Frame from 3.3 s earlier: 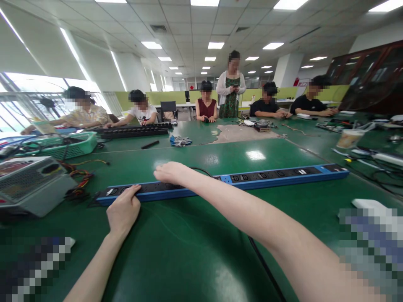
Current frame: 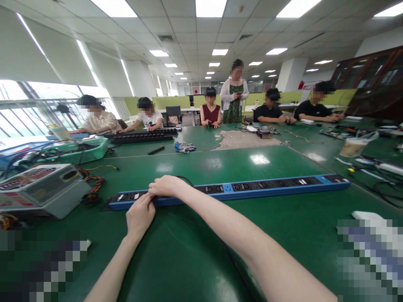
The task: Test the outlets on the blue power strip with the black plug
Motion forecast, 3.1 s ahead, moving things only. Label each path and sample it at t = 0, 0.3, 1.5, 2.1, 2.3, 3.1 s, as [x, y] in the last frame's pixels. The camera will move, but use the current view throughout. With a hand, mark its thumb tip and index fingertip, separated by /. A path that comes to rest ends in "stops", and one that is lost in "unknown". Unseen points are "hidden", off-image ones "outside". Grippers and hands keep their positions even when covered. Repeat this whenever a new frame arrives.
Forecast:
right hand: [155, 192]/[154, 193] [156, 192]/[156, 192] [157, 188]/[155, 188] [161, 185]/[158, 185] [159, 187]/[157, 188] [159, 190]/[159, 191]

